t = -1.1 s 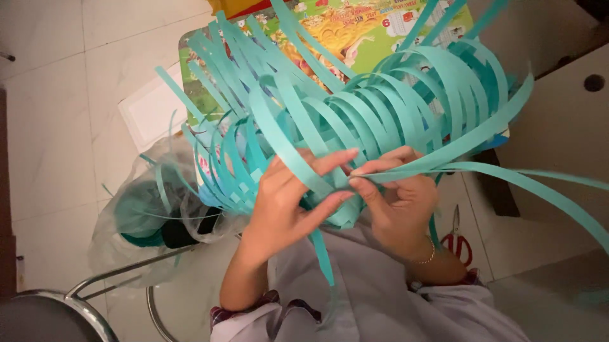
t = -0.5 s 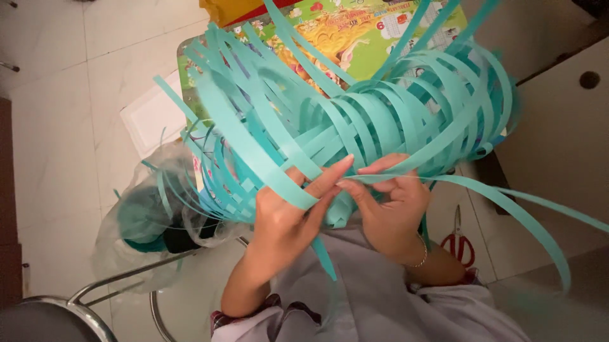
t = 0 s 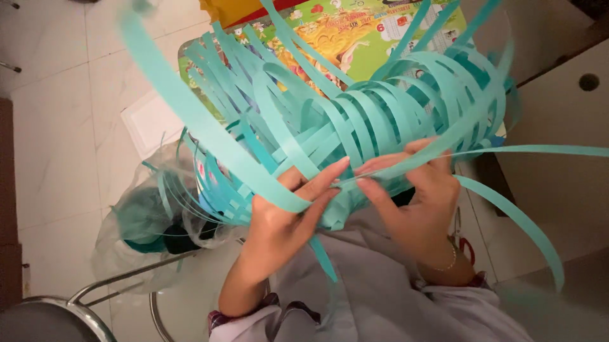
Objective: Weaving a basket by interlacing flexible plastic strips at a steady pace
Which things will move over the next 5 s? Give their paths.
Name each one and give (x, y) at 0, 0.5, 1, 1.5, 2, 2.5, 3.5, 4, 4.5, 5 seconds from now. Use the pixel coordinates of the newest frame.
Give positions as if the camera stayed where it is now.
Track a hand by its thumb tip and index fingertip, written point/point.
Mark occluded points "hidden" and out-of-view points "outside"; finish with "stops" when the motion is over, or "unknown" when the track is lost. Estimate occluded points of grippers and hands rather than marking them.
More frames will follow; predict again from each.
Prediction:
left hand: (330, 188)/(340, 163) (329, 193)/(333, 167) (328, 186)/(329, 160) (327, 187)/(327, 158) (328, 181)/(336, 161) (329, 167)/(310, 119) (338, 181)/(305, 174) (335, 177)/(337, 148) (332, 173)/(335, 161) (335, 174)/(330, 166)
right hand: (360, 172)/(365, 173) (364, 174)/(357, 142) (366, 194)/(361, 187) (340, 180)/(336, 176) (325, 182)/(330, 177) (369, 221)/(372, 227) (342, 149)/(369, 174) (358, 148)/(359, 154) (370, 152)/(390, 151) (370, 171)/(387, 162)

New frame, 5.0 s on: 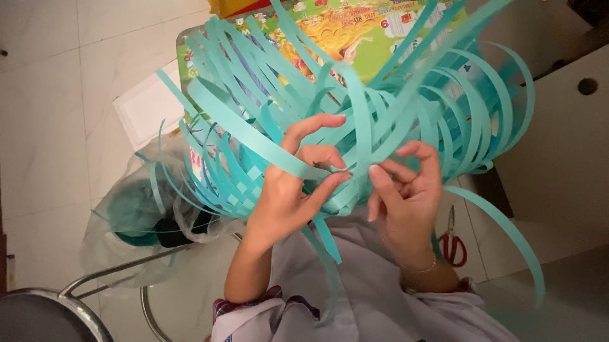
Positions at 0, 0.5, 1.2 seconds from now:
left hand: (345, 171)/(341, 162) (356, 181)/(355, 140) (356, 184)/(349, 166)
right hand: (378, 169)/(395, 160) (371, 168)/(365, 199) (371, 168)/(384, 165)

